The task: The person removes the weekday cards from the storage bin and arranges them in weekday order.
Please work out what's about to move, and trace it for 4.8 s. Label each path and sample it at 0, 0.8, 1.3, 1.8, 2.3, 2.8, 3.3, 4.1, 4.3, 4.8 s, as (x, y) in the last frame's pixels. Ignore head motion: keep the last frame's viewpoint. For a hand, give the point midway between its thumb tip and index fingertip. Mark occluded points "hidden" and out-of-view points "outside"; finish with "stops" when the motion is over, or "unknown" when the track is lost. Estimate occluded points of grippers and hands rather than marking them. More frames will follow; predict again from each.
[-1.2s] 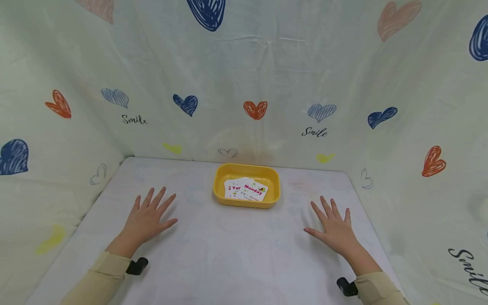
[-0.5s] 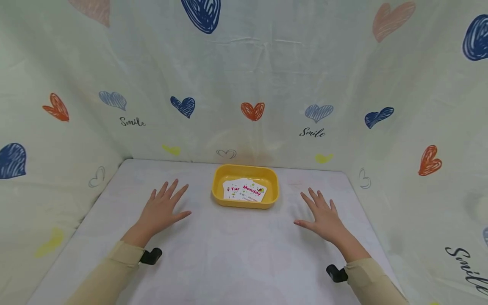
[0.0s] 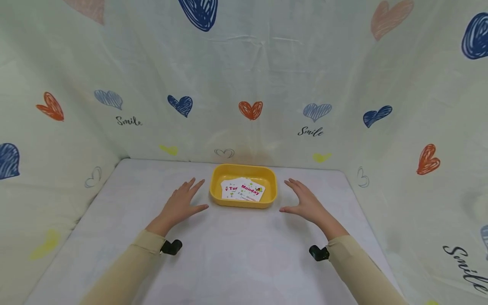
white Monday card: (251, 191) (251, 191) (251, 191) (249, 189) (249, 189) (247, 187) (248, 187) (257, 180) (262, 179) (275, 183)
left hand: (201, 195) (214, 188) stops
right hand: (280, 196) (261, 189) (255, 189) (249, 192) (249, 193) (251, 189) (252, 189) (261, 180) (268, 179) (284, 179)

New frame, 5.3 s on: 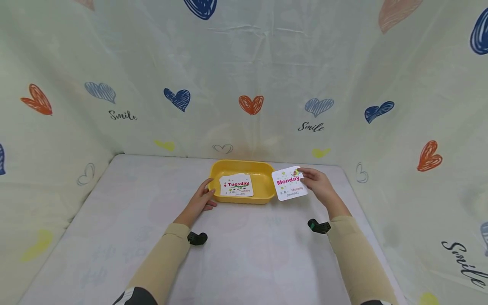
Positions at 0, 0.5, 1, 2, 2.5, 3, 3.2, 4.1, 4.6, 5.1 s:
right hand: (299, 175) (302, 181) (298, 187) (293, 191) (292, 192) (289, 180) (281, 178) (248, 177) (242, 184) (244, 184)

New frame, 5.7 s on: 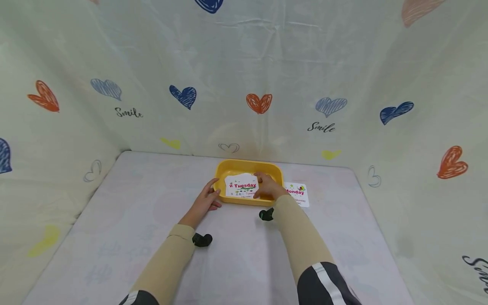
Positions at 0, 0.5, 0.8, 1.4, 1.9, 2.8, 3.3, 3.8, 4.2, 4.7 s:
white Tuesday card: (244, 186) (246, 186) (246, 185) (249, 182) (252, 180) (284, 182) (299, 188) (310, 191) (314, 196) (322, 196)
right hand: (251, 186) (252, 184) (253, 182) (256, 176) (261, 173) (294, 177) (310, 183) (322, 190) (323, 196) (326, 198)

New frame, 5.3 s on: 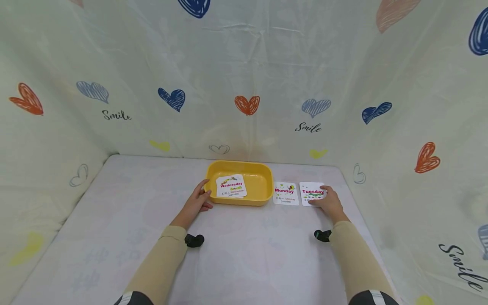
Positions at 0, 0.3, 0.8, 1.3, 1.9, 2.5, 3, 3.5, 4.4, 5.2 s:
right hand: (316, 197) (315, 197) (315, 197) (316, 198) (294, 181) (260, 175) (242, 179) (237, 186) (237, 189) (240, 186)

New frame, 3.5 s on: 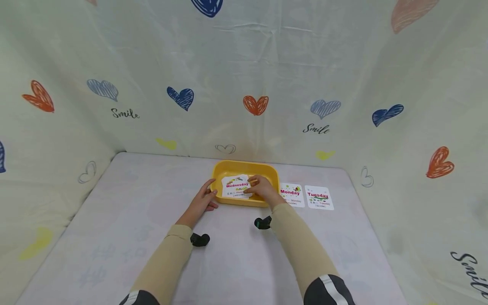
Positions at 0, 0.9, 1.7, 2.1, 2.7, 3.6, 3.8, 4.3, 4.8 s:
white Wednesday card: (237, 186) (237, 187) (237, 185) (241, 184) (254, 180) (292, 185) (299, 189) (316, 195) (333, 198)
right hand: (243, 186) (243, 189) (246, 186) (250, 183) (265, 181) (304, 188) (310, 191) (324, 200) (341, 203)

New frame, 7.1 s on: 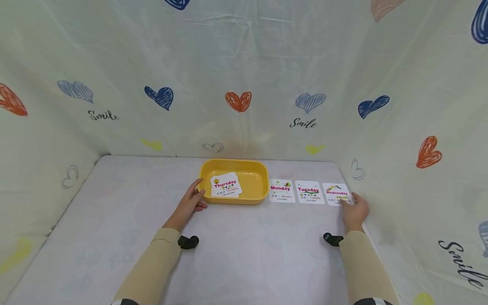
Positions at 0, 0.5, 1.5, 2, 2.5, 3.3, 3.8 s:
right hand: (348, 199) (326, 188) (265, 180) (242, 180) (232, 187) stops

